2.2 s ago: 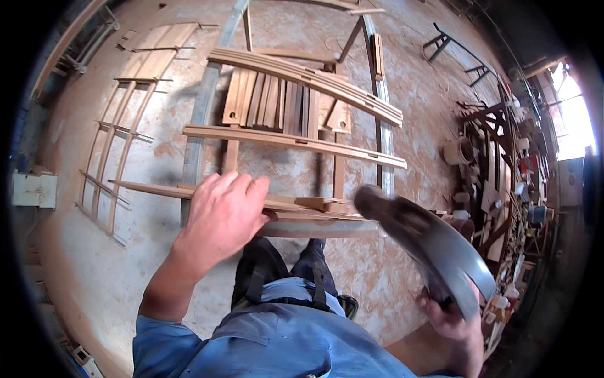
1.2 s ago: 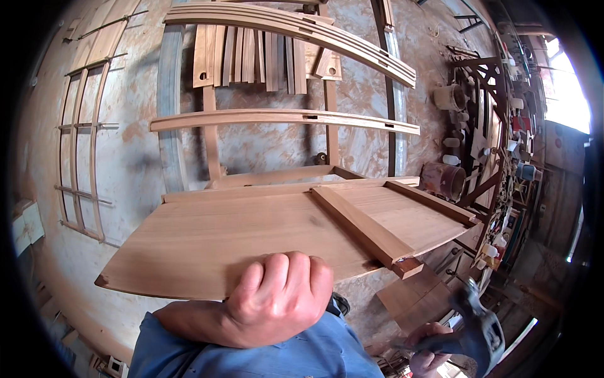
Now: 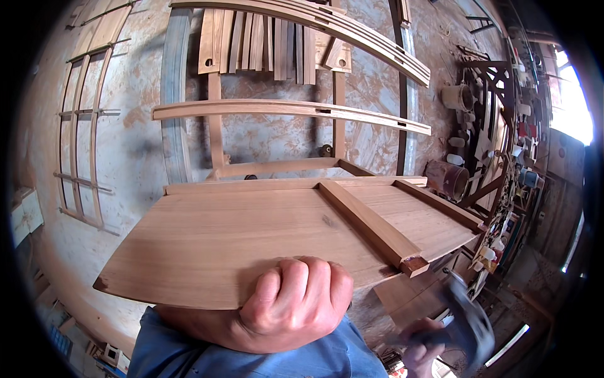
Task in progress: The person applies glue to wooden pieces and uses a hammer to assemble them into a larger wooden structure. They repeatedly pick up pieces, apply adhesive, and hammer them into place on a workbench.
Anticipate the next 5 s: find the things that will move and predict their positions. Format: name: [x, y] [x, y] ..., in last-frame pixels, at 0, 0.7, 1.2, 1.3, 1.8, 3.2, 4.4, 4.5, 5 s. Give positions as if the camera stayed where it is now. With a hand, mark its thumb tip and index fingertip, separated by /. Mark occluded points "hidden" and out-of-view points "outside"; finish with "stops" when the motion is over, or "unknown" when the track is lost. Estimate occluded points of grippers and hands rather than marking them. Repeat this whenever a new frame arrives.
claw hammer: [453, 333] [441, 313] [479, 317] [484, 300] [470, 227] [461, 209] [455, 193] stops
wooden panel with battens: [288, 234] [296, 236] [351, 236] [364, 233] [385, 233] [379, 213] [376, 195] [376, 195] [383, 198]
long mortised wooden rail: [294, 108] [294, 108] [294, 108] [294, 108] [294, 108] [402, 88] [415, 115] [415, 116] [407, 121]
left hand: [312, 274]/[314, 277] [312, 274]/[312, 281] [303, 269]/[313, 258] [303, 267]/[314, 255] [299, 272]/[307, 256] [322, 128]/[324, 89] [399, 212]/[399, 146] [394, 211]/[403, 150] [337, 221]/[400, 192]
right hand: [417, 349]/[416, 328] [413, 342]/[410, 332] [448, 313]/[451, 308] [457, 292]/[460, 294] [451, 224]/[456, 212] [451, 203]/[453, 194] [449, 185]/[448, 179] [449, 185]/[449, 179] [448, 189]/[449, 184]

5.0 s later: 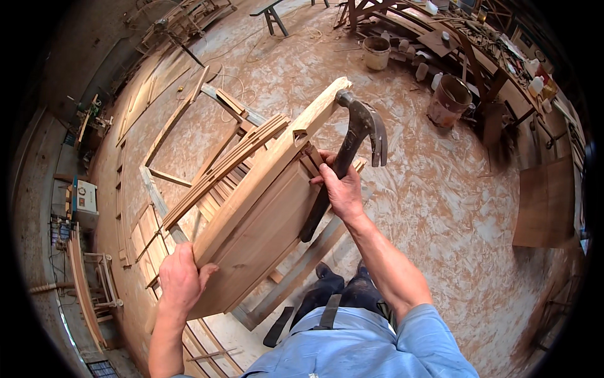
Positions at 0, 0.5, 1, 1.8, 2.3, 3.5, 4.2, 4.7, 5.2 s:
claw hammer: [345, 154] [354, 158] [373, 169] [347, 197] [385, 156] [313, 86] [328, 131] [328, 140] [329, 142]
wooden panel with battens: [257, 236] [259, 239] [259, 241] [262, 237] [261, 233] [263, 238] [265, 241] [267, 241] [272, 240]
left hand: [213, 268]/[191, 245] [216, 268]/[192, 245] [216, 268]/[193, 241] [208, 265]/[192, 235] [213, 264]/[196, 241] [214, 268]/[200, 241] [218, 268]/[203, 242] [218, 267]/[203, 243] [280, 187]/[262, 162]
right hand: [321, 166]/[324, 160] [332, 169]/[332, 165] [356, 195]/[359, 187] [339, 217]/[345, 215] [383, 180]/[389, 179] [340, 105]/[351, 102] [347, 136]/[363, 130] [348, 155]/[360, 144] [354, 164]/[374, 155]

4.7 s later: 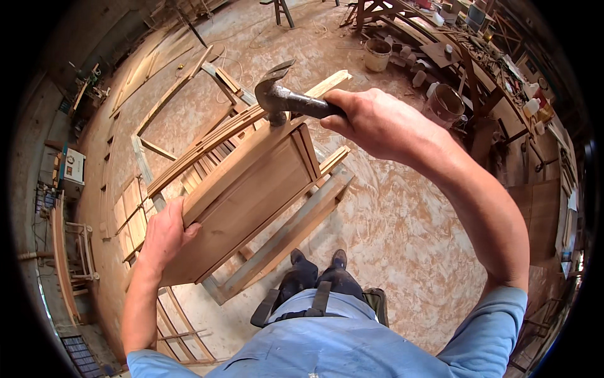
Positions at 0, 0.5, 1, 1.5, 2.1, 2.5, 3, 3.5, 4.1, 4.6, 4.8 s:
claw hammer: [310, 107] [311, 112] [323, 177] [319, 169] [299, 91] [298, 96] [300, 63] [303, 70] [307, 99] [309, 71] [308, 102]
long mortised wooden rail: [238, 160] [231, 160] [228, 148] [223, 149] [223, 166] [223, 170] [225, 169] [226, 173] stops
left hand: [194, 227]/[183, 200] [263, 155]/[249, 129] [264, 150]/[244, 134] [260, 147]/[243, 132] [265, 150]/[250, 135] [268, 152]/[252, 137] [269, 151]/[253, 138] [270, 152]/[255, 139] [270, 153]/[257, 141] stops
right hand: [325, 120]/[339, 115] [331, 133]/[351, 130] [308, 187]/[314, 180] [309, 182]/[314, 173] [317, 100]/[339, 98] [313, 101]/[340, 103] [322, 88]/[349, 95] [318, 90]/[342, 93] [328, 111]/[351, 111] [326, 101]/[348, 105] [324, 114]/[348, 111]

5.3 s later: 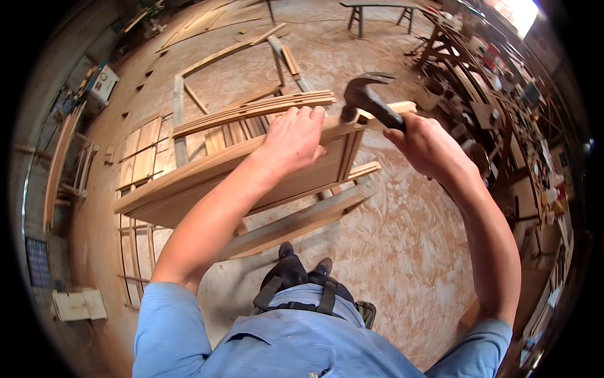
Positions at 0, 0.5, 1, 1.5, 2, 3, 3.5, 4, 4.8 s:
claw hammer: [385, 114] [389, 117] [326, 100] [299, 116] [288, 132] [264, 118] [251, 153] [244, 122] [239, 128]
wooden panel with battens: [260, 184] [242, 190] [238, 191] [220, 200] [223, 199] [211, 205] [215, 203] [220, 198] [223, 201]
long mortised wooden rail: [260, 148] [246, 153] [233, 157] [220, 163] [221, 162] [207, 168] [214, 170] [220, 166] [225, 168]
left hand: [312, 147]/[310, 118] [198, 188]/[186, 169] [201, 185]/[188, 168] [205, 180]/[195, 169] [197, 181]/[187, 169] [193, 175]/[191, 170] [193, 181]/[191, 176] [195, 184]/[188, 178] [204, 189]/[191, 179]
right hand: [390, 133]/[406, 139] [389, 130]/[406, 133] [329, 126]/[354, 130] [307, 134]/[327, 131] [291, 150]/[317, 147] [261, 146]/[285, 143] [258, 174]/[283, 168] [250, 157]/[277, 158] [243, 162]/[274, 162]

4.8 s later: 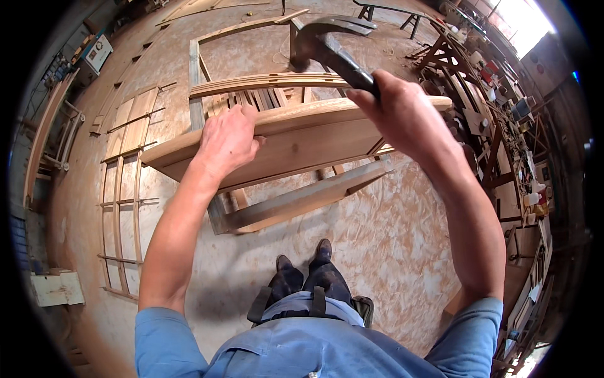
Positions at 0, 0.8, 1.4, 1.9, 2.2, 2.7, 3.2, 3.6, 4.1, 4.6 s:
claw hammer: [351, 72] [397, 99] [420, 97] [365, 85] [375, 127] [389, 263] [386, 265] [388, 261] [391, 261] [413, 297]
wooden panel with battens: [278, 151] [308, 144] [311, 144] [293, 146] [303, 148] [310, 131] [304, 121] [306, 126] [328, 173] [303, 227]
long mortised wooden rail: [288, 117] [308, 110] [310, 104] [297, 107] [301, 103] [316, 81] [311, 74] [311, 77] [352, 186] [339, 269]
left hand: [257, 137]/[244, 124] [251, 133]/[239, 116] [247, 132]/[237, 114] [250, 129]/[236, 113] [249, 126]/[238, 107] [235, 109]/[229, 92] [233, 102]/[227, 85] [229, 107]/[224, 88] [249, 215]/[256, 195] [284, 280]/[288, 268]
right hand: [353, 101]/[371, 108] [406, 115]/[418, 119] [422, 108]/[431, 119] [370, 101]/[384, 108] [380, 148]/[388, 153] [383, 259]/[385, 270] [381, 263]/[383, 273] [384, 258]/[386, 268] [384, 257]/[387, 266] [391, 274]/[390, 274]

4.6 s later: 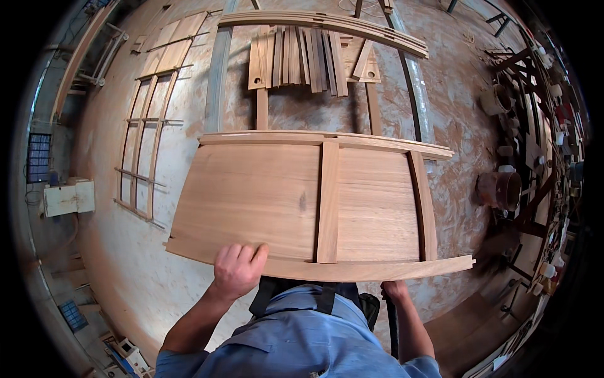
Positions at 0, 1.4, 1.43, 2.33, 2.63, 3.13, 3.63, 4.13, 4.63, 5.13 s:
claw hammer: [392, 317] [389, 286] [390, 285] [370, 302] [363, 299] [374, 288] [438, 164] [350, 106] [336, 105] [358, 169]
wooden panel with battens: [302, 201] [337, 172] [344, 162] [333, 83] [331, 103] [322, 120] [328, 112] stops
long mortised wooden rail: [316, 271] [392, 222] [398, 206] [363, 19] [358, 44] [349, 62] [355, 57] stops
left hand: [253, 259]/[262, 247] [215, 218]/[231, 198] [211, 202]/[225, 180] [286, 23]/[278, 15] [294, 45]/[289, 41] [286, 66]/[281, 63] [304, 74]/[308, 63] [287, 138]/[293, 124] [277, 129]/[279, 113] [363, 294]/[363, 288]
right hand: [383, 281]/[382, 281] [380, 275]/[380, 285] [380, 275]/[380, 285] [364, 294]/[358, 305] [358, 292]/[351, 304] [367, 283]/[362, 294] [410, 183]/[406, 185] [352, 169]/[351, 166] [353, 284]/[348, 289] [344, 333]/[344, 325]

